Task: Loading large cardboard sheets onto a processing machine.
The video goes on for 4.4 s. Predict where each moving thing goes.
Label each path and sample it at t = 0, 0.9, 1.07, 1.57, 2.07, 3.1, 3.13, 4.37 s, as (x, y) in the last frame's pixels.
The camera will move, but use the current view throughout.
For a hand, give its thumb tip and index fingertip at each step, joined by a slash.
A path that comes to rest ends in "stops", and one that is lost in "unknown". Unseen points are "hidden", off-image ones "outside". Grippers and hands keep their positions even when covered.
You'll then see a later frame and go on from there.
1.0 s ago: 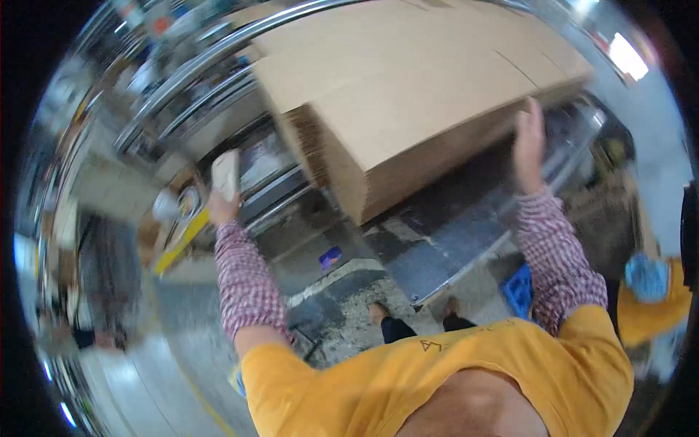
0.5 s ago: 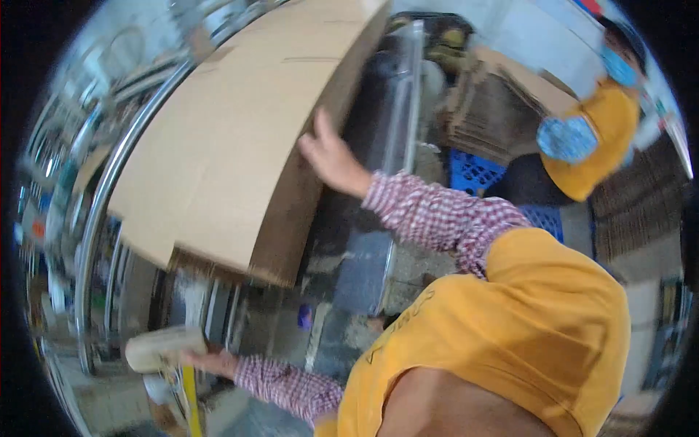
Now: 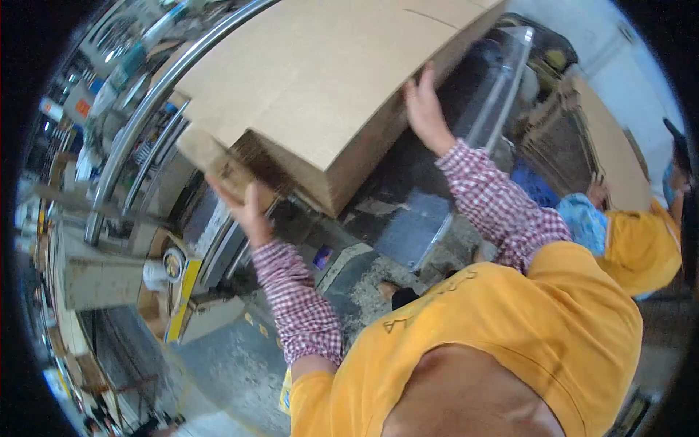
pale wooden block: (222, 166) (420, 70) (479, 62) (492, 39) (490, 28) (206, 230) (208, 236) (277, 430)
left hand: (241, 192)/(208, 187) (428, 106)/(418, 51) (349, 106)/(332, 62) (282, 158)/(276, 150) (284, 177)/(282, 165) (214, 255)/(204, 239) (207, 260)/(204, 247) outside/(145, 363)
right hand: (407, 81)/(429, 65) (462, 69)/(451, 50) (489, 52)/(485, 53) (491, 28)/(495, 32) (483, 17)/(481, 20) (228, 219)/(203, 199) (241, 230)/(213, 214) (528, 321)/(511, 310)

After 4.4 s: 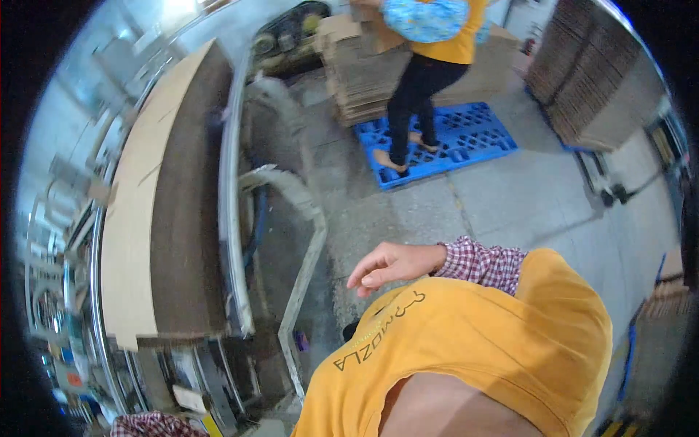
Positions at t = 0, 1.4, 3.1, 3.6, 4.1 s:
left hand: (119, 423)/(104, 418) (624, 325)/(647, 285) (522, 285)/(519, 289) (552, 318)/(548, 319) (572, 341)/(569, 339)
right hand: (367, 284)/(354, 287) (544, 292)/(529, 291) (539, 155)/(538, 158) (525, 229)/(521, 231) (517, 267)/(515, 261)

